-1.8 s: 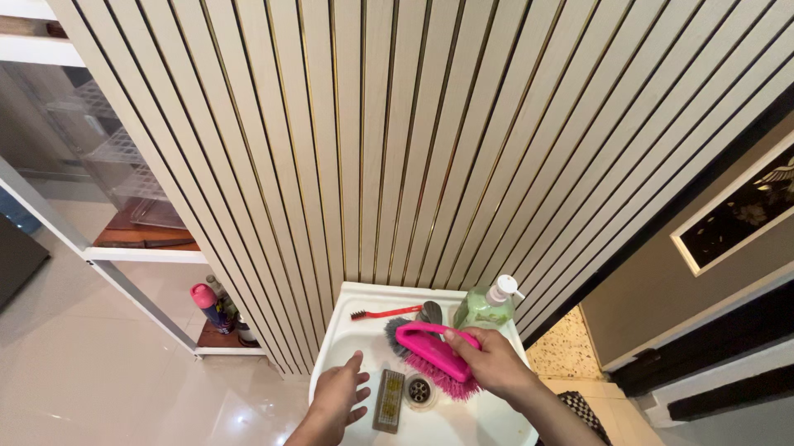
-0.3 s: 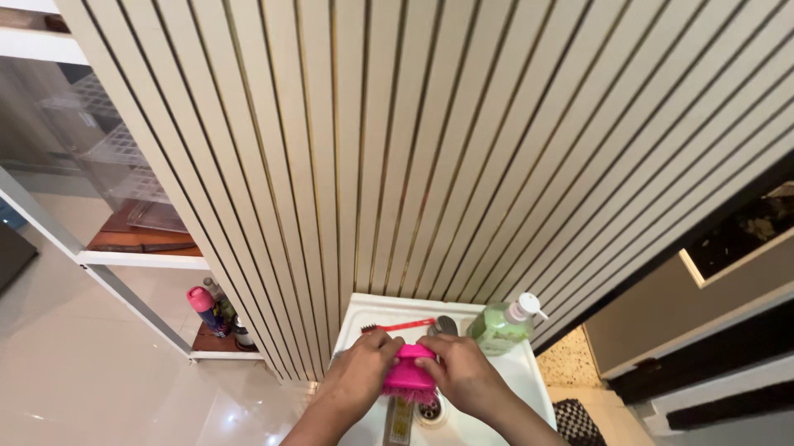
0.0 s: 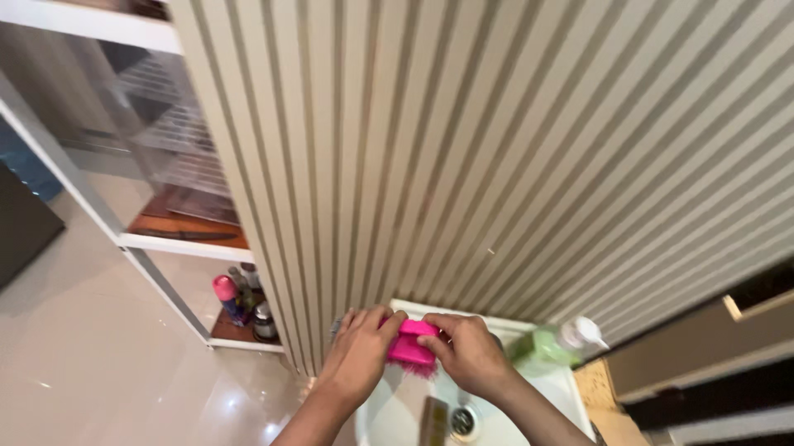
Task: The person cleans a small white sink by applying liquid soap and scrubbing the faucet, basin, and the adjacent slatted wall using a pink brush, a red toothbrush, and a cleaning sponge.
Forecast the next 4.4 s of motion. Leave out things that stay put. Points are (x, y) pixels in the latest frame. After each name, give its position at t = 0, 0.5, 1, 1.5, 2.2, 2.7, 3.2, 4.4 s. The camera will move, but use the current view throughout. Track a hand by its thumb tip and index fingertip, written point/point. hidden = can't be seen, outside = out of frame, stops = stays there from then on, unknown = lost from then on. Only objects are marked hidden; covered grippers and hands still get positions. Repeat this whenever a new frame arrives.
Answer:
pink scrub brush: (412, 344) (385, 346) (416, 297) (430, 298) (225, 198) stops
green soap pump bottle: (548, 347) (548, 347) (548, 347) (548, 347) (548, 347) (548, 347) (532, 310) (562, 416)
left hand: (385, 340)/(401, 316) (372, 344)/(373, 321) (386, 327)/(398, 305) (393, 338)/(408, 306) (450, 412)/(448, 400) (454, 384)/(455, 367) (461, 344)/(454, 310) (477, 330)/(462, 325)
right hand: (421, 340)/(424, 321) (395, 355)/(403, 352) (439, 311)/(442, 304) (457, 314)/(457, 291) (460, 399)/(445, 380) (542, 337)/(569, 325) (496, 312)/(544, 309) (548, 382)/(517, 370)

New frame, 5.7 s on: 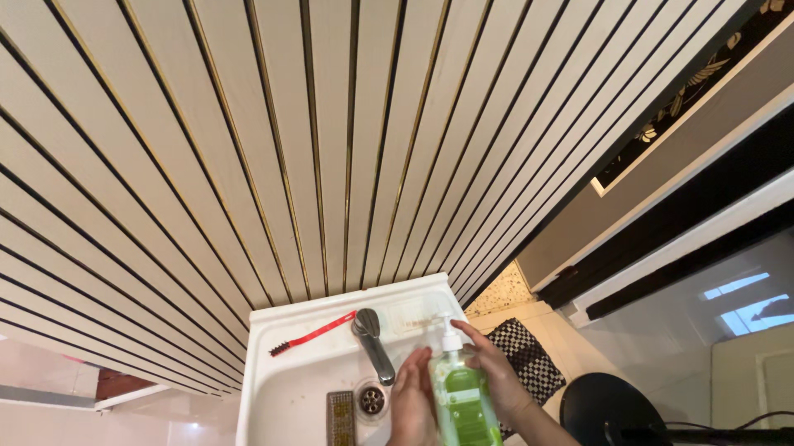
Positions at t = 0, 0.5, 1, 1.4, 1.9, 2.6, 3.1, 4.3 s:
green soap pump bottle: (463, 399) (450, 388) (451, 390) (443, 396) (445, 392) (411, 417) (399, 413) (399, 413)
left hand: (413, 359)/(425, 347) (422, 329)/(417, 329) (429, 351)/(408, 341) (421, 350)/(412, 344) (411, 346)/(410, 346) (356, 382)/(359, 370) (352, 363)/(384, 362) (359, 360)/(374, 359)
right hand: (472, 361)/(452, 325) (453, 345)/(439, 303) (422, 371)/(433, 291) (426, 375)/(428, 300) (420, 365)/(427, 301) (430, 422)/(486, 397) (394, 358)/(378, 368) (401, 353)/(392, 361)

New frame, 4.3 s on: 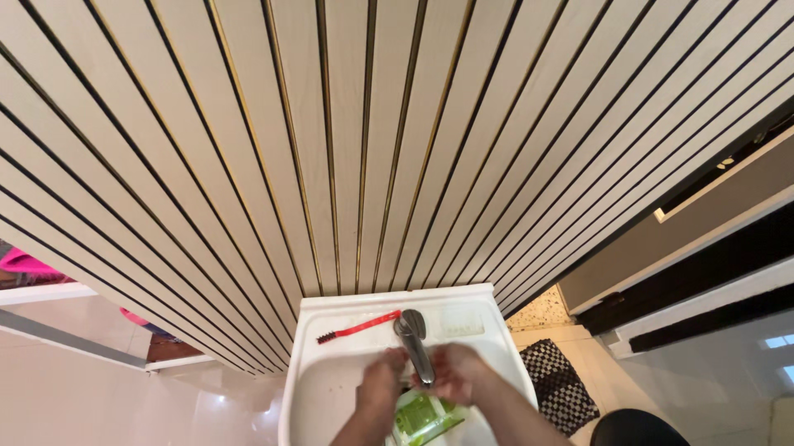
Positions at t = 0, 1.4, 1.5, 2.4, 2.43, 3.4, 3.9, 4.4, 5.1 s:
wooden block scrub brush: hidden (378, 351) (396, 340) (479, 308) (467, 305) (466, 311) (487, 311) (443, 298) (472, 301)
left hand: (395, 351)/(409, 352) (393, 363)/(364, 345) (403, 339)/(374, 322) (435, 321)/(429, 319) (435, 322)/(430, 319) (421, 364)/(431, 361) (418, 364)/(433, 370) (426, 369)/(435, 372) (458, 283)/(465, 282)
right hand: (435, 350)/(426, 357) (441, 349)/(427, 355) (450, 327)/(437, 333) (467, 337)/(483, 306) (459, 339)/(472, 306) (470, 350)/(483, 315) (470, 352)/(471, 305) (444, 335)/(451, 297) (457, 341)/(465, 300)

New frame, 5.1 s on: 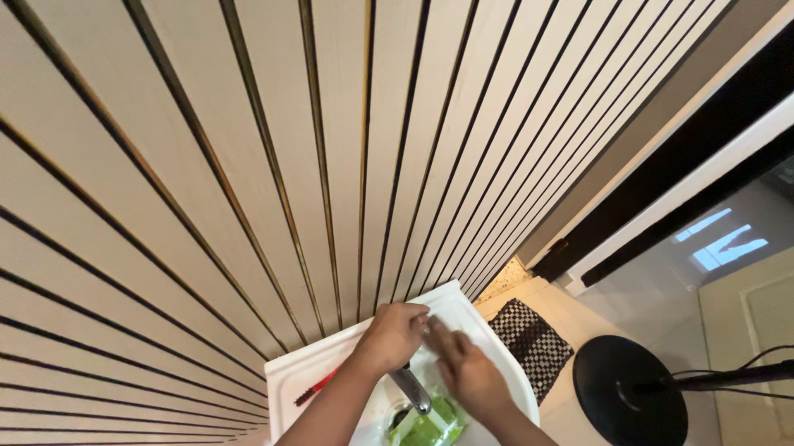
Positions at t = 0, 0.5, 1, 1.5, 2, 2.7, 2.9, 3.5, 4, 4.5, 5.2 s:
red toothbrush: (320, 385) (320, 385) (320, 385) (320, 385) (345, 371) (344, 363) (346, 365) (419, 358) (392, 339) (395, 331) (428, 353)
wooden block scrub brush: (434, 334) (433, 341) (457, 342) (408, 351) (413, 326) (449, 329) (446, 355) (425, 395) (405, 432) stops
left hand: (417, 314)/(424, 309) (358, 365)/(368, 361) (396, 421)/(404, 425) (389, 354)/(390, 362) (339, 396)/(335, 385) (318, 391)/(318, 386) (314, 391)/(318, 389) (397, 360)/(401, 354) (360, 368)/(359, 356) (369, 358)/(369, 349) (374, 359)/(375, 354)
right hand: (434, 369)/(431, 325) (447, 368)/(455, 328) (449, 378)/(442, 334) (417, 377)/(411, 336) (430, 344)/(419, 304) (453, 356)/(460, 320) (438, 388)/(446, 349) (434, 371)/(428, 342) (426, 346)/(406, 330) (413, 339)/(411, 326) (444, 351)/(440, 346)

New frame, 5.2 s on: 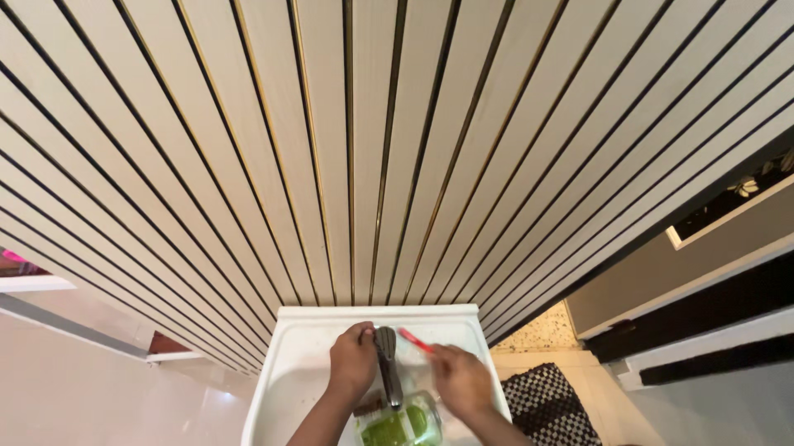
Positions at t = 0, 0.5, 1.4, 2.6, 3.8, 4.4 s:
red toothbrush: (419, 343) (407, 351) (441, 352) (381, 329) (422, 333) (422, 333)
wooden block scrub brush: (370, 403) (370, 403) (370, 403) (370, 403) (285, 405) (277, 421)
left hand: (368, 328)/(372, 326) (367, 344)/(369, 339) (367, 356)/(368, 350) (333, 353)/(333, 347) (295, 422)/(311, 407) (295, 437)/(312, 418)
right hand: (435, 349)/(434, 344) (420, 370)/(414, 376) (446, 375)/(445, 370) (408, 328)/(406, 326) (397, 395)/(380, 393) (351, 410)/(397, 419)

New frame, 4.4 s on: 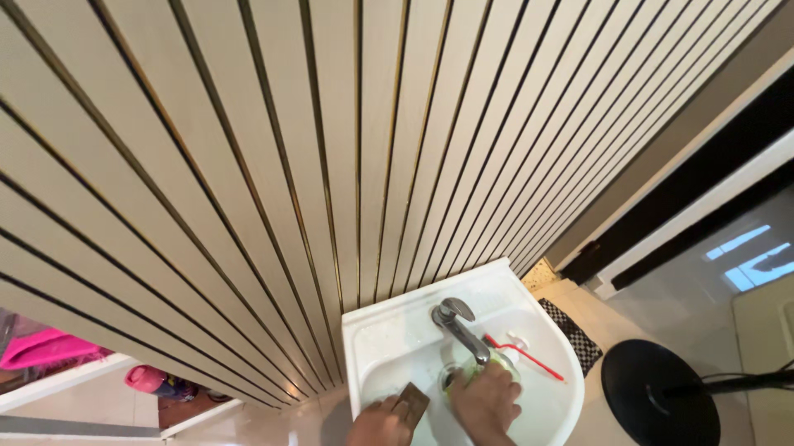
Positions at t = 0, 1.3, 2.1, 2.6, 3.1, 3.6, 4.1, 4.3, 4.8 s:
green soap pump bottle: (486, 372) (481, 388) (500, 388) (509, 380) (506, 387) (481, 375) stops
wooden block scrub brush: (411, 404) (466, 399) (466, 399) (466, 399) (466, 399) (438, 381) (400, 366) (376, 357) (376, 343)
left hand: (405, 423)/(413, 402) (463, 404)/(451, 383) (493, 427)/(463, 372) (517, 406)/(469, 356) (511, 421)/(465, 367) (431, 408)/(412, 378) (400, 398)/(379, 412) (396, 384)/(376, 388) (384, 380)/(375, 355)
right hand: (453, 378)/(492, 371) (505, 347)/(522, 345) (543, 369)/(539, 369) (495, 325)/(517, 355) (483, 326)/(506, 349) (445, 300)/(428, 310) (389, 374)/(384, 332) (400, 383)/(390, 335) (425, 348)/(423, 342)

